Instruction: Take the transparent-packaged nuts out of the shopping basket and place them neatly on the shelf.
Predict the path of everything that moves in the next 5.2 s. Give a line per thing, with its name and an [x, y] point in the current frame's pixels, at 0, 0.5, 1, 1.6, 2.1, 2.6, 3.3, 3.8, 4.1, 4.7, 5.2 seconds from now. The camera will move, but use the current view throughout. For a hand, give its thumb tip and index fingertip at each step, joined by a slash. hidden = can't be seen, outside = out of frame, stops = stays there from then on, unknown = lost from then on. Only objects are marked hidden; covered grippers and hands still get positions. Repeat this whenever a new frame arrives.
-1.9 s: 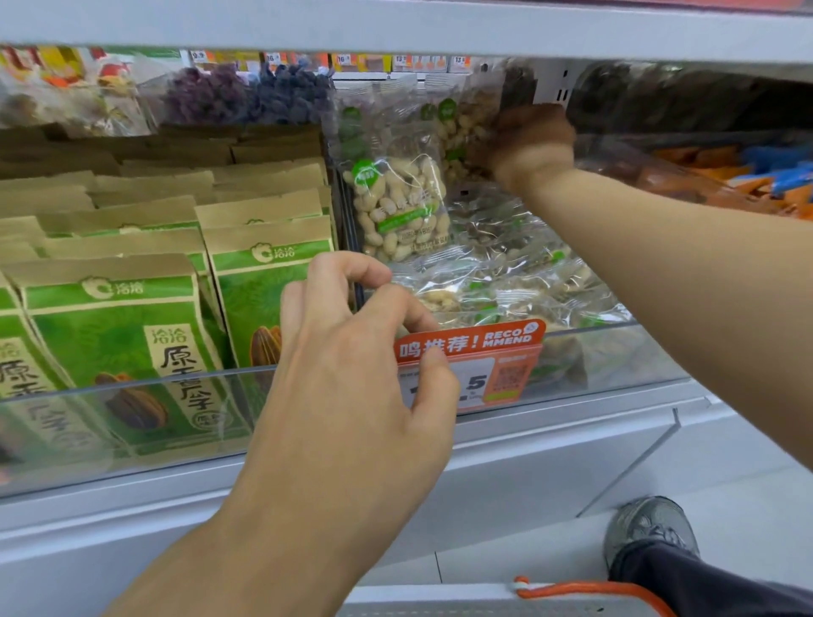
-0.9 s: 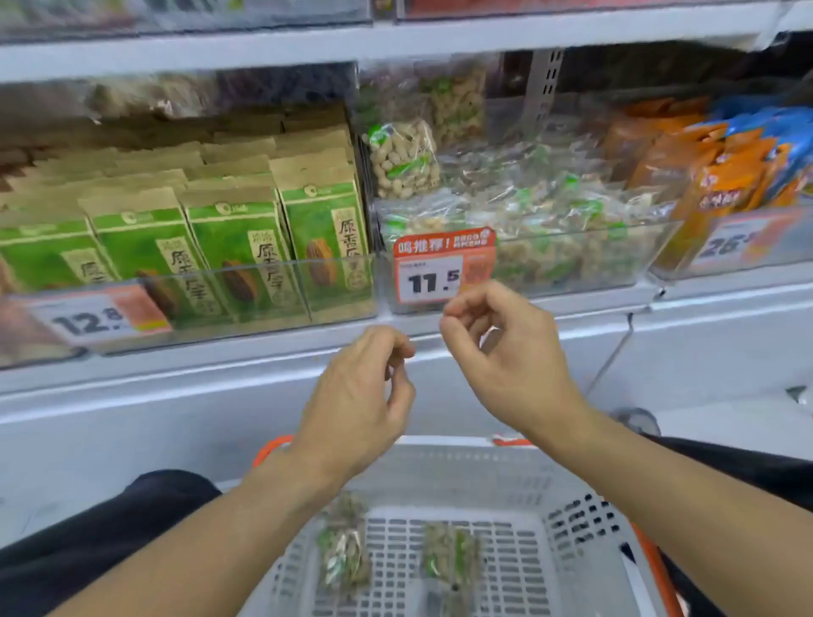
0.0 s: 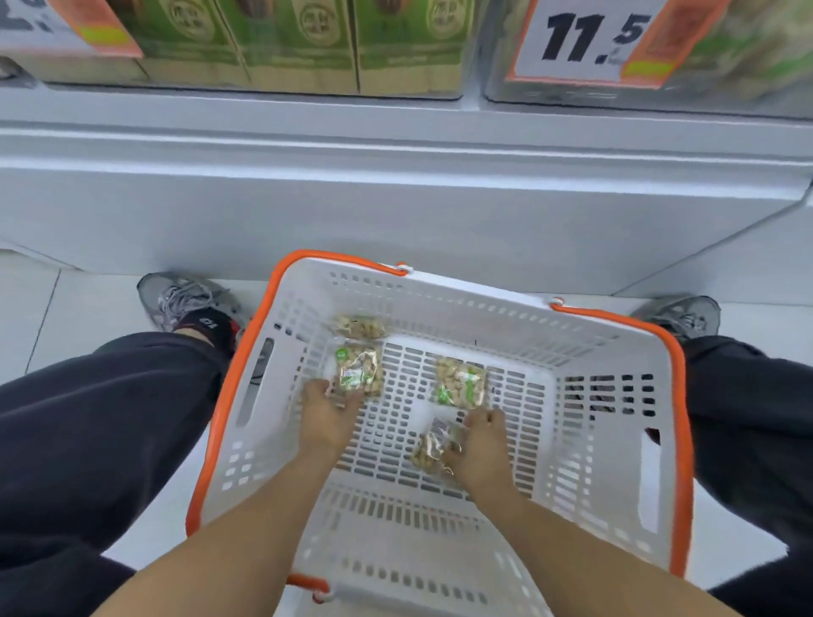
clear nut packet with green label: [358, 369] [393, 400] [498, 337] hidden hidden hidden hidden hidden hidden hidden hidden
clear nut packet with green label: [440, 448] [452, 414] [777, 218] hidden hidden hidden outside outside outside outside outside
left hand: [356, 393]/[329, 389] [394, 420]/[384, 422] [449, 340]/[458, 285] outside outside outside outside outside outside outside [384, 353]/[387, 337]
right hand: [445, 452]/[464, 426] [464, 434]/[475, 420] [619, 224]/[586, 153] outside [669, 34]/outside [806, 106]/outside outside outside outside outside [486, 343]/[482, 331]

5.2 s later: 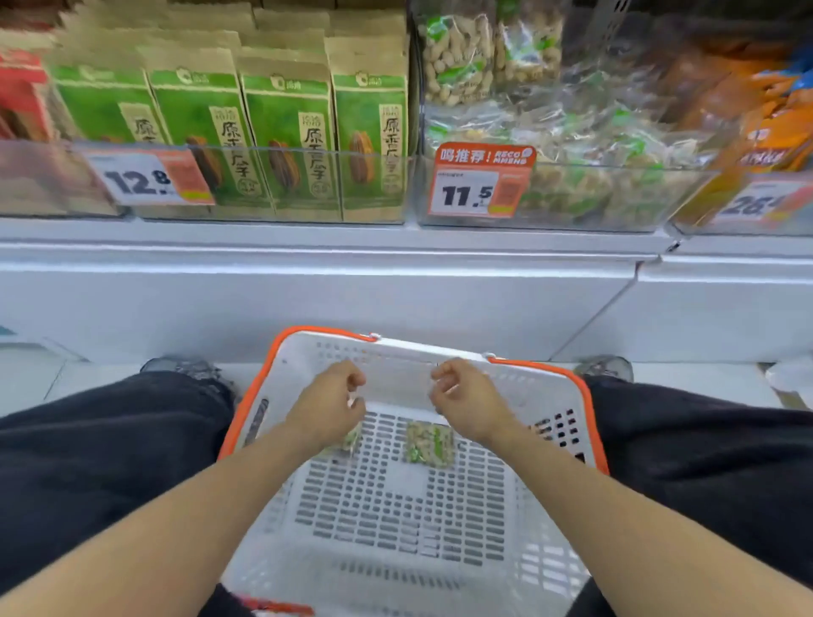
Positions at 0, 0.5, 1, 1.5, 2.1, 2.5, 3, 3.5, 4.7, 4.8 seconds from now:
clear nut packet with green label: [347, 439] [342, 430] [354, 449] [363, 438] [380, 206] [413, 95] [443, 86] [493, 34] [466, 17] [460, 21]
clear nut packet with green label: [429, 444] [422, 442] [408, 452] [402, 442] [471, 212] [513, 79] [539, 48] [547, 52] [533, 64] [532, 64]
left hand: [358, 400]/[361, 386] [342, 439]/[326, 421] [371, 467]/[355, 468] [369, 464]/[355, 442] [411, 215]/[396, 175] [443, 106]/[412, 62] [473, 81]/[425, 52] [488, 28]/outside [495, 66]/outside [513, 45]/[492, 5]
right hand: [438, 387]/[433, 379] [437, 451]/[436, 420] [411, 471]/[418, 478] [399, 471]/[403, 454] [463, 248]/[456, 213] [506, 109]/[525, 73] [548, 55]/[584, 30] [558, 60]/[574, 31] [545, 73]/[571, 53] [544, 60]/[581, 36]

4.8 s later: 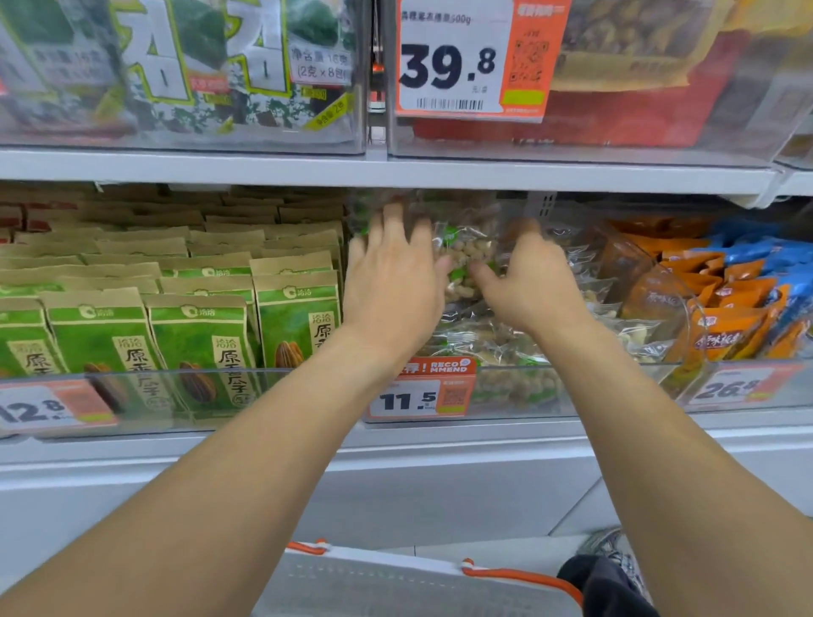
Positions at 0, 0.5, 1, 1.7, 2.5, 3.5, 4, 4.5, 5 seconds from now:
clear nut packet with green label: [387, 235] [395, 235] [394, 244] [394, 258] stops
left hand: [441, 254]/[419, 220] [434, 251]/[422, 203] [448, 270]/[434, 205] [481, 306]/[448, 271] [459, 314]/[438, 270] [120, 314]/[120, 252] [153, 295]/[159, 254] [138, 248]/[143, 224] [174, 249]/[169, 220]
right hand: [476, 259]/[510, 235] [476, 260]/[467, 209] [501, 283]/[512, 226] [563, 308]/[565, 275] [454, 297]/[459, 253] [221, 327]/[202, 255] [202, 284]/[217, 235] [180, 273]/[224, 218] [179, 271]/[226, 223]

